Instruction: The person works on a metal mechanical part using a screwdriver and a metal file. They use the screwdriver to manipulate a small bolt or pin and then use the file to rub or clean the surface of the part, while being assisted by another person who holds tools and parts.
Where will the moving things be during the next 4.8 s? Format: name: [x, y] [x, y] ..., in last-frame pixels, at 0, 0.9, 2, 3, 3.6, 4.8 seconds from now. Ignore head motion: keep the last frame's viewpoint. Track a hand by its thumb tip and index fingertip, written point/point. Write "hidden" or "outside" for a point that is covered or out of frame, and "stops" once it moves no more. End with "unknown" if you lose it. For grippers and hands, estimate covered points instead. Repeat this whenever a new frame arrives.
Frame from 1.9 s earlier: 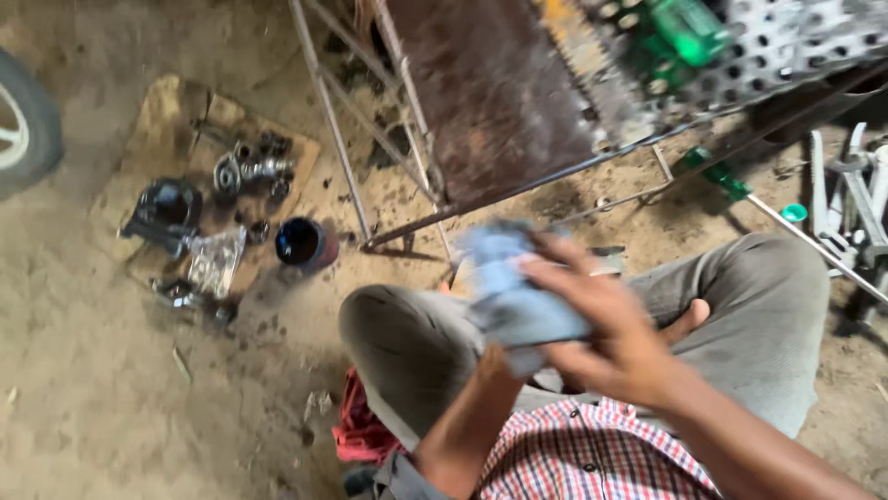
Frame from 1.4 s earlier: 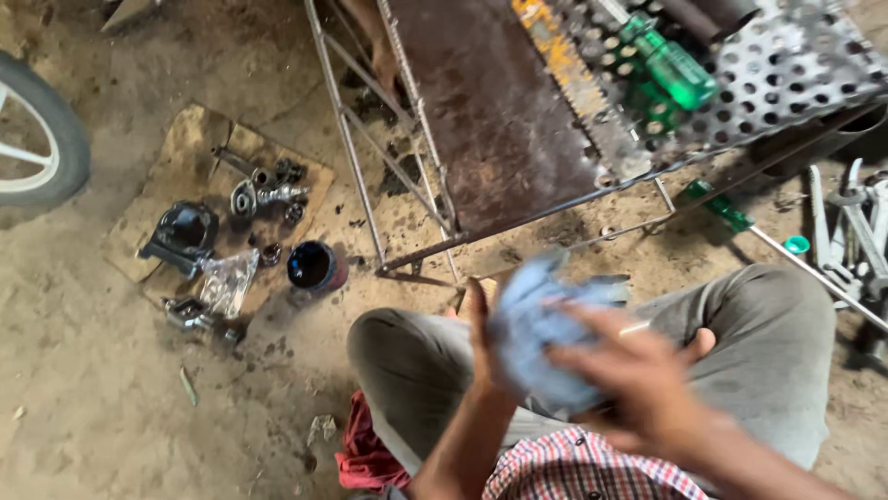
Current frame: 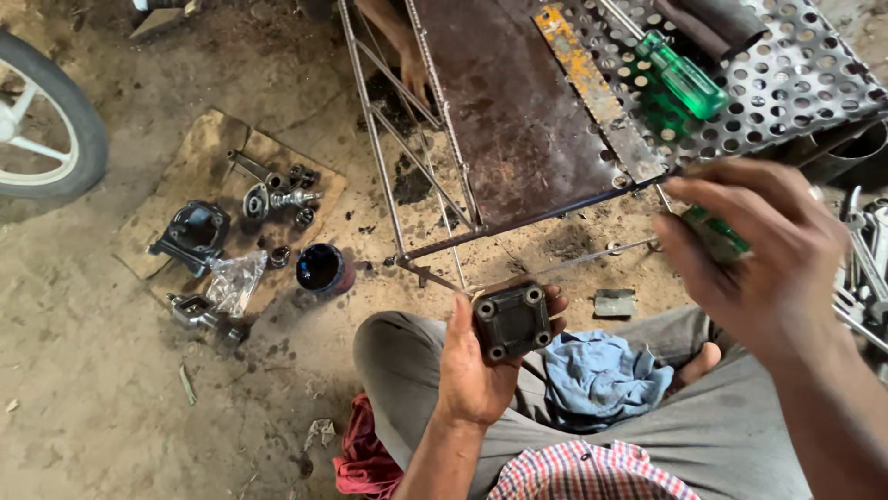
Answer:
black square metal cover with four bolt holes: [512, 321] [494, 275] [538, 293] [543, 288] stops
long rusty yellow flat blade (file): [597, 94] [642, 190] [720, 274] [709, 279] [706, 288] [680, 274]
left hand: [452, 292]/[526, 277] [505, 273]/[516, 220] [556, 287]/[555, 261] [561, 288]/[551, 260] stops
right hand: [658, 217]/[675, 191] [711, 275]/[698, 244] [605, 284]/[616, 266] [612, 280]/[617, 267] [604, 285]/[609, 272] [599, 278]/[597, 270]

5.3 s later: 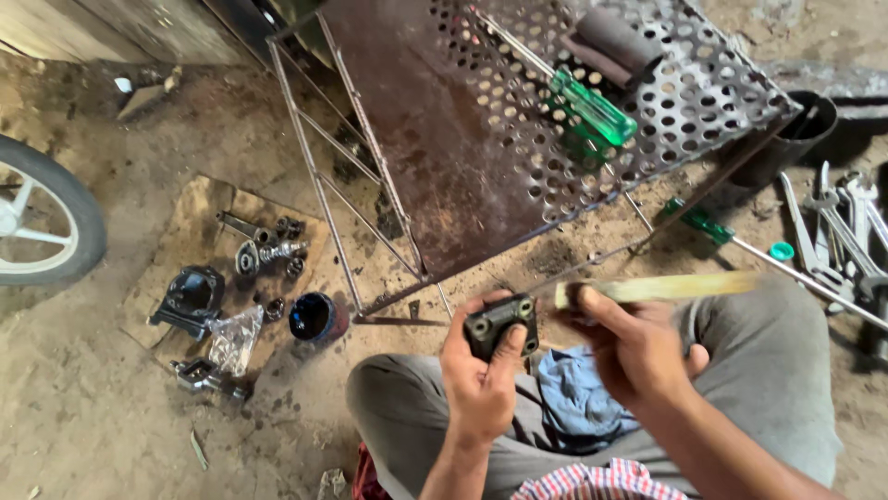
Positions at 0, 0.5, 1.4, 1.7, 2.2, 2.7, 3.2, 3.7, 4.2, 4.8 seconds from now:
black square metal cover with four bolt holes: [501, 328] [505, 323] [515, 325] [514, 324] [517, 327] [514, 332] [513, 337] [515, 341] [506, 335] [517, 335]
long rusty yellow flat blade (file): [660, 289] [694, 316] [677, 305] [699, 321] [670, 324] [681, 309] [688, 317] [659, 287] [713, 260] [681, 305]
left hand: [522, 327]/[508, 300] [525, 325]/[511, 297] [534, 325]/[521, 298] [533, 327]/[520, 300] [541, 327]/[522, 300] [528, 326]/[520, 300] [528, 328]/[522, 304] [532, 335]/[527, 308] [524, 330]/[517, 302] [536, 331]/[520, 302]
right hand: [584, 298]/[582, 291] [577, 321]/[581, 300] [576, 319]/[575, 305] [575, 321]/[575, 310] [575, 316]/[579, 306] [571, 314]/[572, 299] [562, 319]/[559, 307] [565, 324]/[563, 317] [592, 301]/[595, 300] [572, 312]/[578, 313]

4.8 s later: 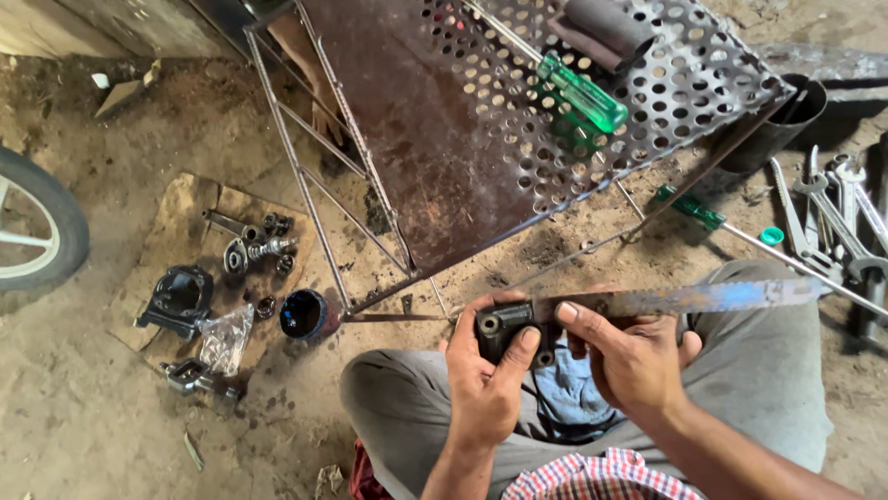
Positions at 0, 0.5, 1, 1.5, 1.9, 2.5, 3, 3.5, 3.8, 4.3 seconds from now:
black square metal cover with four bolt holes: [513, 333] [514, 331] [517, 337] [505, 329] [495, 332] [494, 321] [501, 315] [498, 317] [494, 314] [523, 316]
long rusty yellow flat blade (file): [680, 300] [656, 302] [671, 264] [688, 351] [697, 345] [713, 341] [685, 374] [676, 360] [723, 358] [676, 304]
left hand: [533, 330]/[516, 299] [531, 327]/[516, 297] [532, 330]/[519, 301] [523, 327]/[502, 300] [514, 329]/[490, 303] [503, 316]/[492, 291] [482, 307]/[489, 278] [485, 306]/[489, 280] [471, 301]/[483, 275] [489, 316]/[510, 283]
right hand: [569, 308]/[575, 310] [573, 305]/[570, 299] [588, 296]/[591, 295] [562, 314]/[570, 294] [578, 301]/[582, 276] [606, 314]/[606, 285] [580, 344]/[584, 318] [562, 344]/[557, 321] [607, 340]/[597, 323] [584, 317]/[572, 318]

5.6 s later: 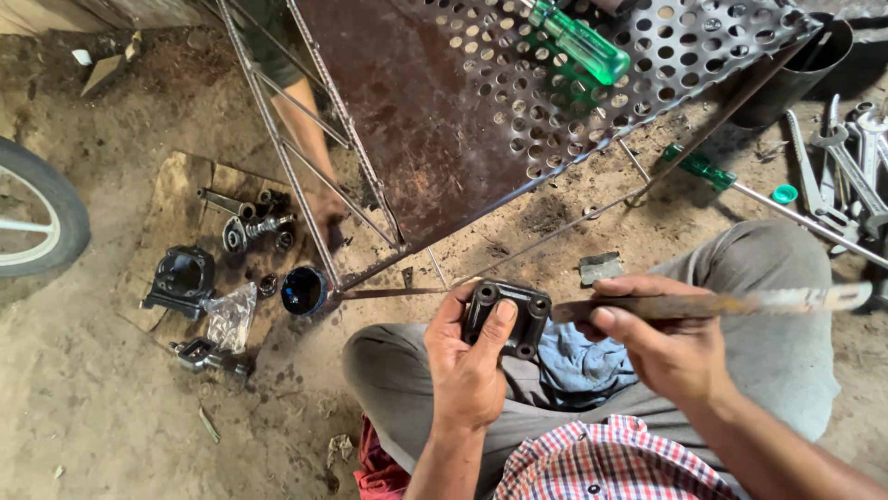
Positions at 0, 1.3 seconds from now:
long rusty yellow flat blade (file): [710, 304] [711, 327]

